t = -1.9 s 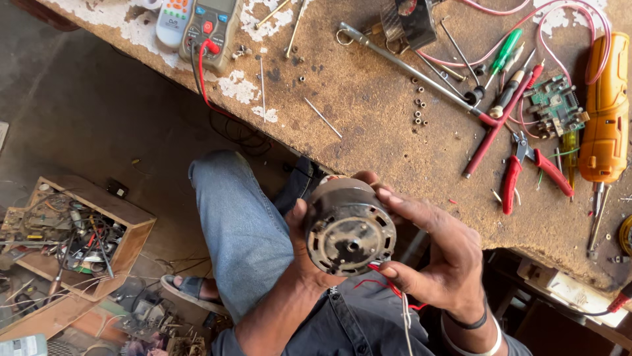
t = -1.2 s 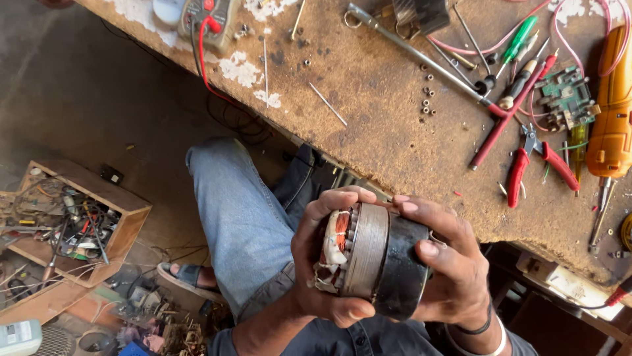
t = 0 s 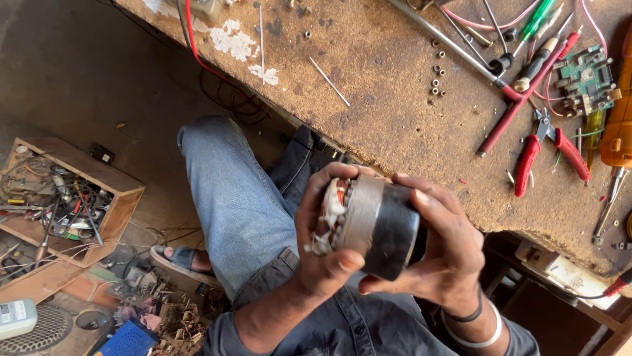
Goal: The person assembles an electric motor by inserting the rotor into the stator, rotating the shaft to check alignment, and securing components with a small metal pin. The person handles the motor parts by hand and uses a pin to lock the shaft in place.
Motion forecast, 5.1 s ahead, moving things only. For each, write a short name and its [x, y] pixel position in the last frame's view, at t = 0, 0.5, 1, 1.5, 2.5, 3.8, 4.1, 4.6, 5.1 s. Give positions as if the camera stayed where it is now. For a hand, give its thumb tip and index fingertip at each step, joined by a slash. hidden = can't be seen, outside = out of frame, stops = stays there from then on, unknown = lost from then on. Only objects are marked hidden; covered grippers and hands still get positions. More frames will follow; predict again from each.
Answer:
motor stator with black end cap and wires: [365, 224] [358, 206] [367, 218] [378, 201] [379, 232] [370, 233] [365, 232] [370, 230] [361, 219]
left hand: [355, 258]/[354, 172] [351, 213]/[343, 166] [362, 265]/[311, 181] [360, 226]/[340, 164] [352, 257]/[375, 174] [326, 175]/[385, 182] [323, 179]/[378, 181] [319, 192]/[378, 169] [310, 173]/[376, 170]
right hand: [363, 291]/[415, 186] [358, 260]/[396, 167] [367, 290]/[404, 186] [350, 252]/[411, 171] outside/[504, 285] [332, 274]/[410, 202] [325, 271]/[399, 198] [345, 272]/[420, 205] [376, 262]/[411, 255]

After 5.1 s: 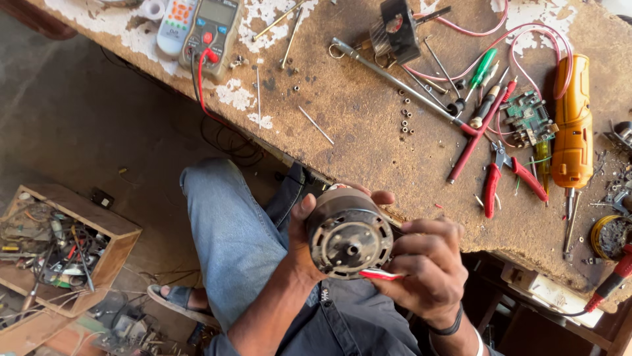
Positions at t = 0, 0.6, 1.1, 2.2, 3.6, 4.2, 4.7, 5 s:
motor stator with black end cap and wires: [349, 234] [353, 238] [352, 225] [372, 215] [356, 205] [376, 180] stops
rotor with shaft and black end cap: [397, 34] [397, 34] [397, 34] [397, 34] [397, 34] [397, 34] [397, 34] [408, 43]
left hand: [303, 196]/[360, 192] [308, 202]/[372, 197] [311, 211]/[346, 184] [379, 253]/[340, 169] [355, 208]/[327, 150] [390, 213]/[350, 136] [388, 206]/[352, 139] [391, 211]/[353, 142]
right hand: [364, 274]/[394, 265] [352, 278]/[400, 218] [349, 269]/[403, 203] [411, 248]/[389, 177] [392, 234]/[380, 178] [367, 221]/[397, 160] [474, 15]/[462, 22] [453, 11]/[438, 32]

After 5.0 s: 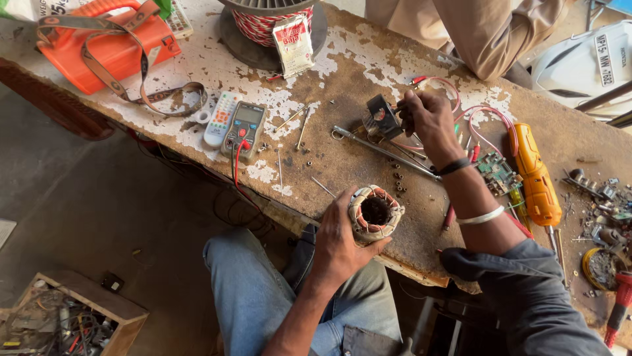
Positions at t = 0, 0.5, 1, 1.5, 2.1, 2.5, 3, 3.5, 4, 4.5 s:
rotor with shaft and black end cap: [383, 118] [461, 147] [543, 202] [488, 211] [485, 211] [482, 208] [487, 217] [386, 296] [374, 315] [383, 310]
left hand: [391, 244]/[353, 189] [384, 241]/[358, 188] [384, 239]/[358, 185] [354, 191]/[343, 177] [400, 141]/[397, 144] [404, 134]/[396, 150] [379, 185]/[371, 187] [308, 326]/[302, 315] [309, 352]/[296, 337] [324, 346]/[303, 295]
right hand: [410, 96]/[403, 109] [491, 137]/[476, 138] [562, 207]/[552, 192] [533, 210]/[508, 205] [530, 216]/[509, 214] [526, 214]/[508, 211] [535, 229]/[511, 234] [442, 281]/[423, 287] [428, 295]/[415, 305] [414, 296]/[407, 290]

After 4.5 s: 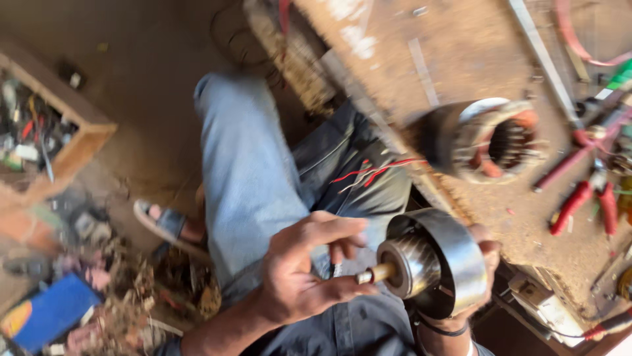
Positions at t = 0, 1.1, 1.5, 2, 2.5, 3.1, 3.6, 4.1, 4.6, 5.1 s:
motor stator with black end cap and wires: [486, 141] [492, 138] [502, 150] [512, 160] [514, 161] [503, 157] [501, 154] [496, 147] [476, 147] [467, 135]
rotor with shaft and black end cap: [431, 264] [530, 218] [535, 201] [556, 190] [554, 181] [543, 178] [538, 174] [537, 163] [531, 168] [526, 153]
left hand: [368, 294]/[358, 222] [507, 169]/[489, 67] [511, 157]/[514, 98] [495, 144]/[530, 113] [501, 150]/[538, 117] [502, 178]/[538, 117] [523, 187]/[532, 110] [494, 186]/[537, 106] [500, 174]/[510, 104] [477, 187]/[500, 102]
right hand: [472, 263]/[455, 247] [601, 227]/[565, 209] [613, 235]/[572, 224] outside/[593, 209] outside/[601, 196] [617, 200]/[575, 194] [614, 191]/[575, 185] [612, 178]/[577, 170] [567, 178]/[558, 177] [563, 148]/[556, 150]

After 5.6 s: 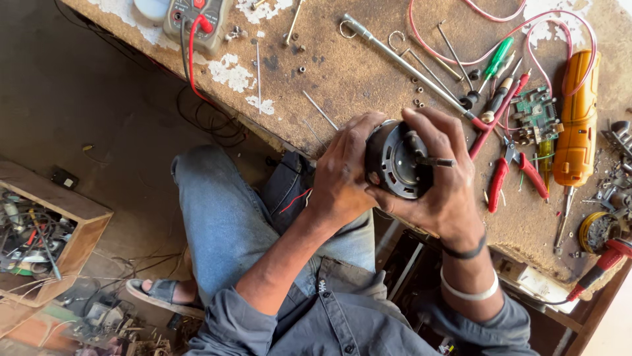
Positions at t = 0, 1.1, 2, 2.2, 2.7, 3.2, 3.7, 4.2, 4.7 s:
motor stator with black end cap and wires: [372, 150] [367, 155] [368, 153] [371, 150] hidden hidden hidden [416, 180] [425, 172]
rotor with shaft and black end cap: [402, 159] [391, 158] [389, 163] [404, 154] [399, 151] [396, 153] [398, 157] [447, 191] [458, 205]
left hand: [400, 170]/[376, 115] [394, 195]/[375, 115] [400, 184]/[377, 113] [399, 190]/[382, 112] [397, 185]/[382, 111] [399, 187]/[381, 112] [398, 191]/[381, 110] [414, 182]/[436, 149] [423, 201]/[467, 163]
right hand: [367, 188]/[409, 112] [486, 125]/[465, 183] [414, 170]/[408, 108] [548, 140]/[456, 165] [494, 115]/[477, 173] [476, 126]/[467, 177] [462, 114]/[445, 169] [456, 227]/[506, 191] [413, 222]/[475, 168]

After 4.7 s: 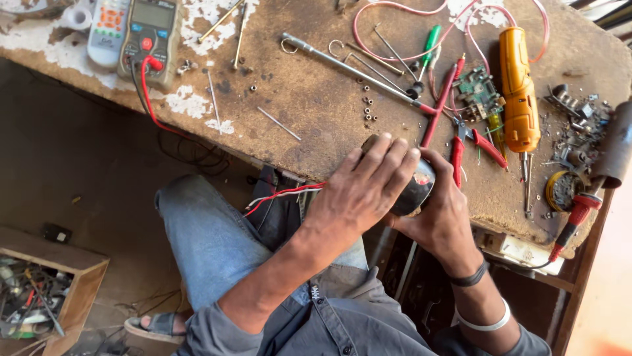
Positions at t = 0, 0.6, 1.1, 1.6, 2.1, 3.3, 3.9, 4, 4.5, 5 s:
motor stator with black end cap and wires: [380, 163] [374, 173] [377, 173] [344, 220] [291, 248] [199, 345] [219, 323] [212, 325] [193, 341] [229, 314]
rotor with shaft and black end cap: [415, 188] [406, 192] [406, 192] [380, 238] [331, 261] [235, 331] [251, 301] [244, 303] [220, 314] [271, 284]
left hand: [383, 190]/[410, 147] [364, 226]/[338, 194] [374, 204]/[349, 166] [358, 262]/[330, 198] [313, 271]/[293, 220] outside/[208, 294] [198, 323]/[249, 266] [194, 329]/[247, 268] [197, 341]/[252, 306] [253, 345]/[223, 280]
right hand: [381, 212]/[424, 151] [365, 214]/[409, 144] [371, 206]/[406, 151] [340, 262]/[375, 196] [304, 278]/[314, 222] outside/[247, 250] outside/[231, 260] outside/[225, 260] outside/[177, 266] [334, 201]/[344, 245]

